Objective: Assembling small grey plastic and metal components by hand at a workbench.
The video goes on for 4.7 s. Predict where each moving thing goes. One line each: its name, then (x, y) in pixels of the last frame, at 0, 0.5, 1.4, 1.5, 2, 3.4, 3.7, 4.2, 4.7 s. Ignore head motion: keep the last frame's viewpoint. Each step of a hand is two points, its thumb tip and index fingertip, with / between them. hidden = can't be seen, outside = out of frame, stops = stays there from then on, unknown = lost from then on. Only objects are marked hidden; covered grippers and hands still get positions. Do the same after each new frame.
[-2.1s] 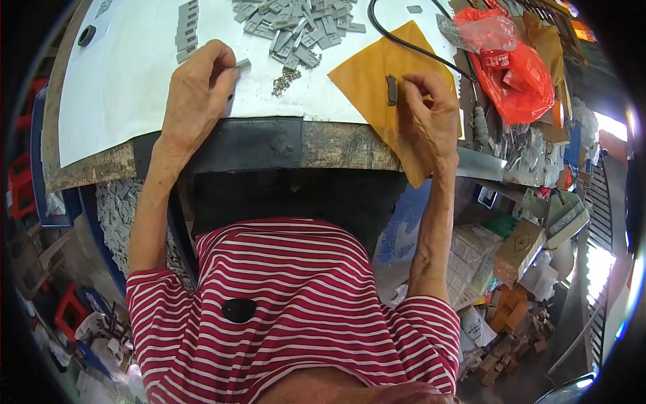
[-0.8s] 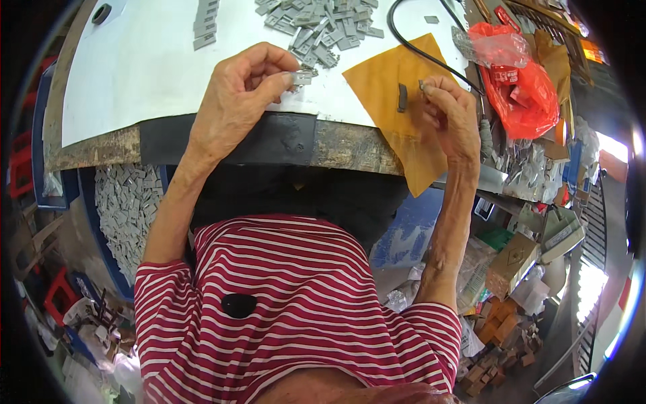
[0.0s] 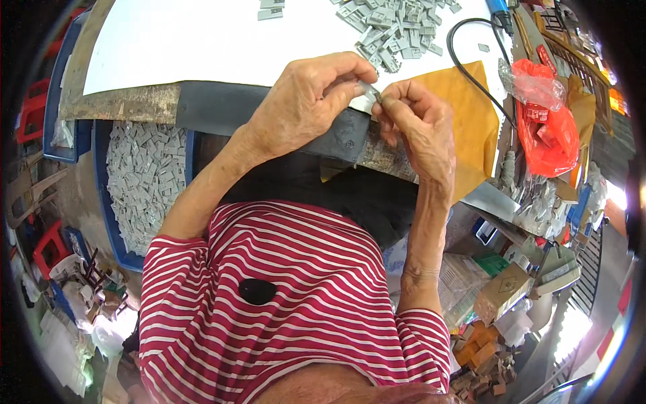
grey plastic plate: (368, 91) (369, 94) (368, 96) (368, 96) (368, 98) (366, 97) (372, 94) (366, 87) (300, 53)
left hand: (361, 91)/(370, 80) (363, 92)/(371, 83) (360, 91)/(369, 83) (360, 91)/(369, 83) (361, 92)/(369, 84) (359, 93)/(366, 86) (362, 90)/(368, 81) (359, 95)/(364, 75) (307, 58)/(303, 41)
right hand: (387, 98)/(382, 104) (387, 97)/(383, 99) (383, 94)/(378, 89) (383, 93)/(378, 89) (379, 97)/(377, 89) (375, 97)/(373, 94) (388, 92)/(379, 86) (385, 83)/(379, 81) (382, 76)/(370, 70)

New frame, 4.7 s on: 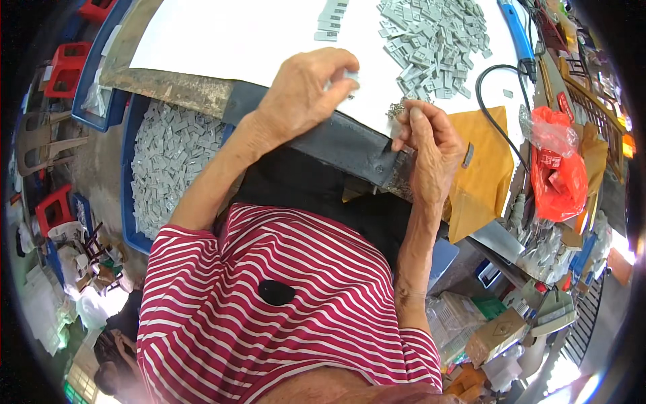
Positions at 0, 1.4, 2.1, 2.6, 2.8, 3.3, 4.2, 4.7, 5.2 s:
grey plastic plate: (349, 78) (330, 45) stops
grey plastic plate: hidden hidden hidden hidden hidden (412, 87) (418, 119) (427, 145) (422, 140)
small metal clip: hidden hidden hidden hidden hidden hidden hidden (476, 156) (437, 149)
left hand: (354, 84)/(353, 68) (322, 44)/(321, 34) (413, 81)/(414, 68) (403, 73)/(401, 67) (401, 72)/(397, 66) (404, 91)/(404, 84) (405, 116)/(410, 111) (419, 139)/(425, 133) (414, 134)/(422, 128)
right hand: (417, 111)/(407, 104) (429, 153)/(427, 143) (429, 160)/(426, 150) (482, 176)/(482, 167) (482, 163)/(481, 155) (474, 151)/(478, 147) (475, 151)/(476, 152) (480, 159)/(476, 156) (447, 151)/(438, 151)

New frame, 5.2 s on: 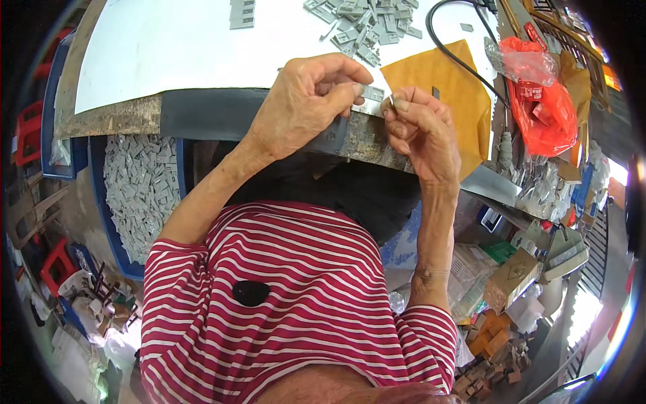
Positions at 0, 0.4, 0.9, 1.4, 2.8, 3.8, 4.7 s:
grey plastic plate: (371, 94) (368, 92) (368, 90) (368, 93) (366, 95) (239, 46) (240, 37)
small metal clip: (392, 100) (380, 96) (376, 95) (377, 97) (372, 95) hidden hidden
left hand: (359, 89)/(369, 81) (355, 86)/(365, 78) (358, 88)/(363, 82) (359, 91)/(367, 77) (360, 97)/(367, 83) (239, 51)/(239, 40) (236, 41)/(233, 33)
right hand: (404, 100)/(395, 102) (388, 99)/(382, 100) (389, 97)/(382, 102) (388, 96)/(383, 99) (381, 90)/(377, 89) (374, 91)/(362, 81) (397, 111)/(386, 103)

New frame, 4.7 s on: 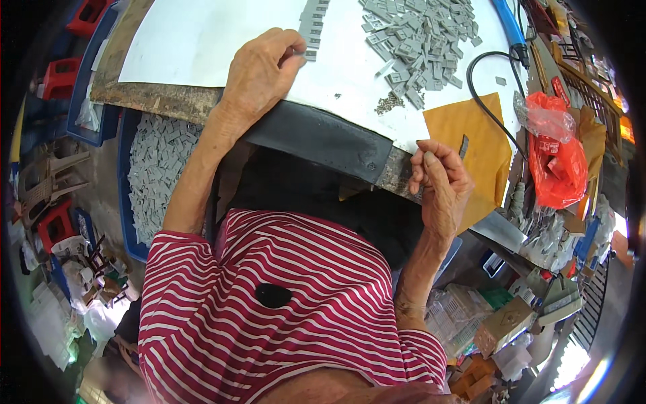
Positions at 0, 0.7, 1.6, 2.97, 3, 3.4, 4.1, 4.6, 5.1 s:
grey plastic plate: hidden hidden (402, 104) (408, 124) (409, 126) (406, 127) (407, 125) (410, 122) (403, 129)
small metal clip: hidden hidden hidden (474, 146) (471, 147) (434, 138) (414, 130) (418, 129) (411, 135)
left hand: (300, 57)/(298, 49) (384, 67)/(392, 54) (395, 102)/(408, 93) (408, 120)/(409, 114) (408, 120)/(411, 113) (406, 117)/(411, 112) (404, 111)/(404, 110) (400, 118)/(406, 112) (397, 128)/(404, 120)
right hand: (431, 153)/(422, 144) (443, 173)/(437, 162) (470, 144)/(472, 143) (478, 150)/(476, 149) (476, 152)/(473, 151) (443, 141)/(435, 142) (422, 132)/(417, 135) (423, 132)/(418, 136) (418, 136)/(415, 141)

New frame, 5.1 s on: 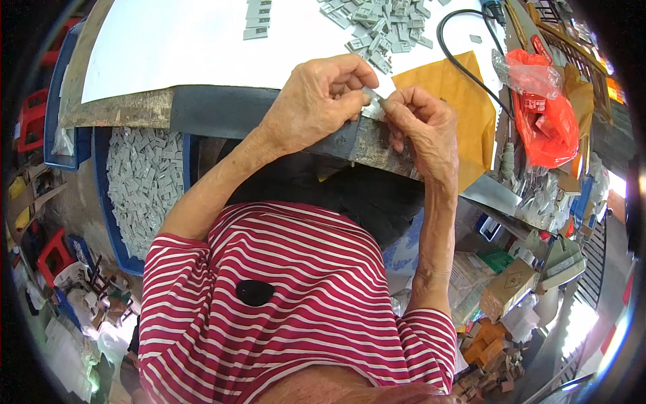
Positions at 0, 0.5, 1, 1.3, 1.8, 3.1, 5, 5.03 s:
grey plastic plate: (371, 97) (372, 104) (371, 94) (359, 87) (256, 49) (260, 32) (259, 24) (259, 24)
left hand: (365, 97)/(371, 87) (366, 100)/(373, 93) (366, 97)/(372, 85) (352, 93)/(360, 75) (256, 57)/(254, 44) (257, 38)/(253, 30) (369, 59)/(362, 51) (369, 59)/(363, 50)
right hand: (389, 102)/(387, 108) (382, 104)/(379, 103) (385, 93)/(382, 94) (375, 85)/(371, 86) (388, 84)/(375, 80) (384, 137)/(377, 131) (456, 117)/(457, 112) (458, 114)/(459, 109)

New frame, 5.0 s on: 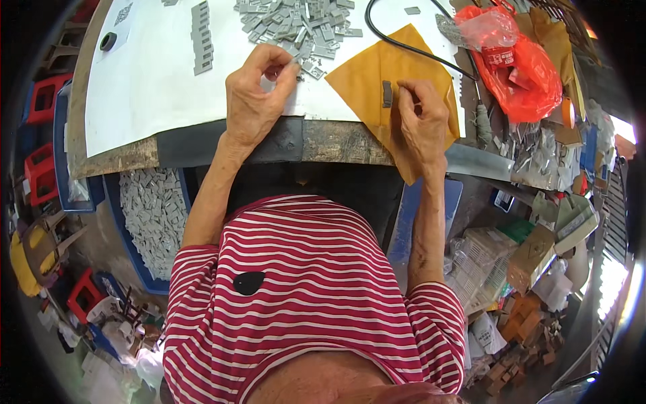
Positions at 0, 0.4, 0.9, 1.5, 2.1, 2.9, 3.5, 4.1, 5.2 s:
grey plastic plate: (295, 62) (295, 64) (300, 67) (300, 64) (300, 88) (292, 105) (326, 95) (320, 114) (323, 120)
small metal clip: hidden hidden hidden hidden (367, 93) (324, 108) (333, 101) (329, 113) (327, 117)
left hand: (294, 69)/(288, 63) (291, 73)/(287, 60) (295, 75)/(295, 59) (294, 72)/(298, 55) (292, 90)/(309, 74) (293, 101)/(302, 90) (317, 108)/(324, 98) (309, 115)/(318, 106) (313, 115)/(323, 112)
right hand: (405, 90)/(405, 85) (395, 88)/(394, 81) (396, 92)/(393, 83) (401, 85)/(405, 82) (376, 93)/(371, 97) (331, 107)/(329, 109) (341, 101)/(340, 97) (336, 112)/(336, 108) (332, 118)/(334, 115)

